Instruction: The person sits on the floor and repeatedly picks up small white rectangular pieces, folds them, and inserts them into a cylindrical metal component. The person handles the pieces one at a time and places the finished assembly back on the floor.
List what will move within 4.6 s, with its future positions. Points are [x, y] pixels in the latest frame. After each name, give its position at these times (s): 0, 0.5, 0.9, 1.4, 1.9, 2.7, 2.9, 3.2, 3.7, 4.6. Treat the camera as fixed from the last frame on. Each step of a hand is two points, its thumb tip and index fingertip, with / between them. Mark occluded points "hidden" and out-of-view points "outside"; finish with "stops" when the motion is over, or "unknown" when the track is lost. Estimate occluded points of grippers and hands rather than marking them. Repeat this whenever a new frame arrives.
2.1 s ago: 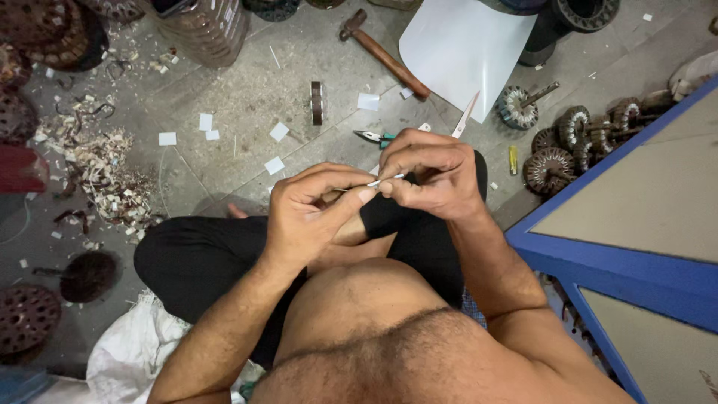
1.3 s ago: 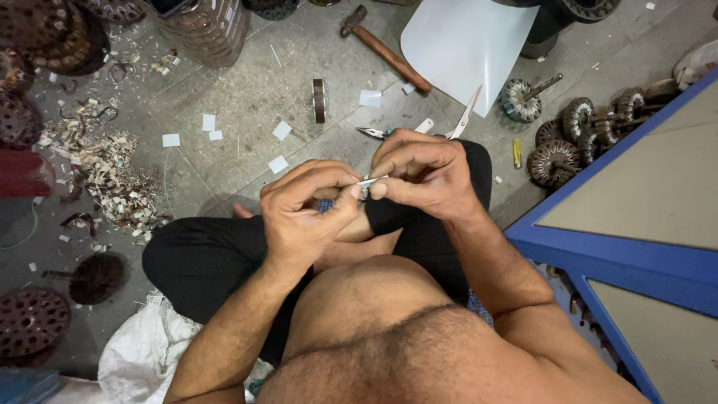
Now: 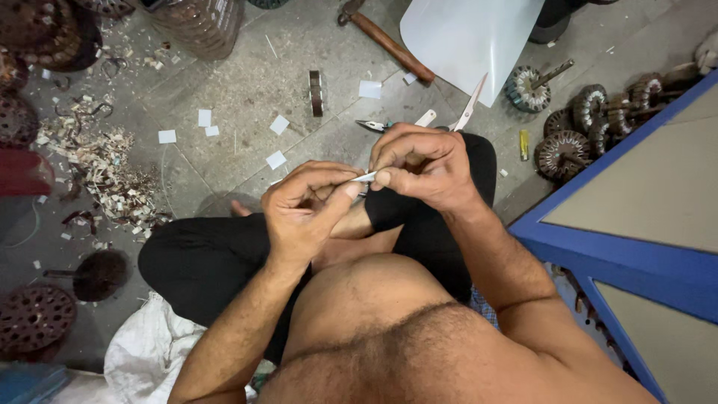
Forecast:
small white rectangular piece: [363, 177] [344, 139] [339, 148] stops
teal-handled pliers: [381, 127] [381, 127] [373, 135] [361, 143] [358, 146] [354, 156] [354, 158] [355, 162] [364, 146] [389, 131]
left hand: [354, 186]/[352, 174] [340, 153]/[338, 147] [337, 165]/[339, 156] [338, 171]/[343, 156] [340, 170]/[342, 158] [339, 163]/[338, 159] [337, 160]/[338, 156] [336, 164]/[338, 158] [336, 164]/[339, 157] [333, 151]/[330, 141]
right hand: [379, 175]/[379, 168] [379, 136]/[377, 124] [380, 155]/[376, 140] [367, 159]/[357, 150] [368, 162]/[358, 153] [366, 168]/[357, 162] [363, 166]/[355, 161] [362, 173]/[355, 167] [365, 151]/[363, 144] [351, 155]/[350, 156]

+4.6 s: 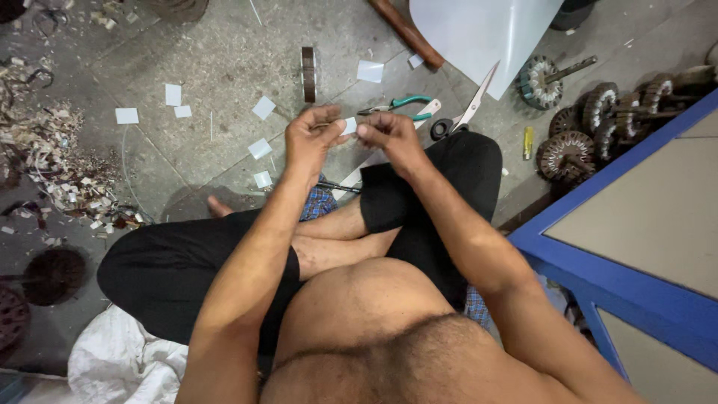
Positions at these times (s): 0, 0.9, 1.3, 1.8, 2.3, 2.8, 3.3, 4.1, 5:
small white rectangular piece: [349, 126] [341, 158] [351, 133] [326, 74] [321, 73] [315, 77] [319, 79] [315, 81] [313, 90]
cylindrical metal stator core: [309, 74] [309, 74] [309, 74] [317, 56] [305, 64] [312, 59] [312, 61] [310, 75] [308, 85]
left hand: [341, 124]/[338, 112] [337, 155]/[332, 151] [344, 132]/[340, 129] [326, 89]/[308, 67] [303, 82]/[298, 80] [316, 81]/[306, 69] [319, 87]/[300, 61] [292, 83]/[294, 68] [293, 97]/[298, 87]
right hand: [361, 129]/[360, 130] [347, 160]/[345, 144] [357, 143]/[356, 122] [329, 79]/[330, 67] [325, 78]/[325, 68] [325, 87]/[321, 76] [325, 89]/[326, 68] [323, 92]/[320, 83] [323, 98]/[319, 89]

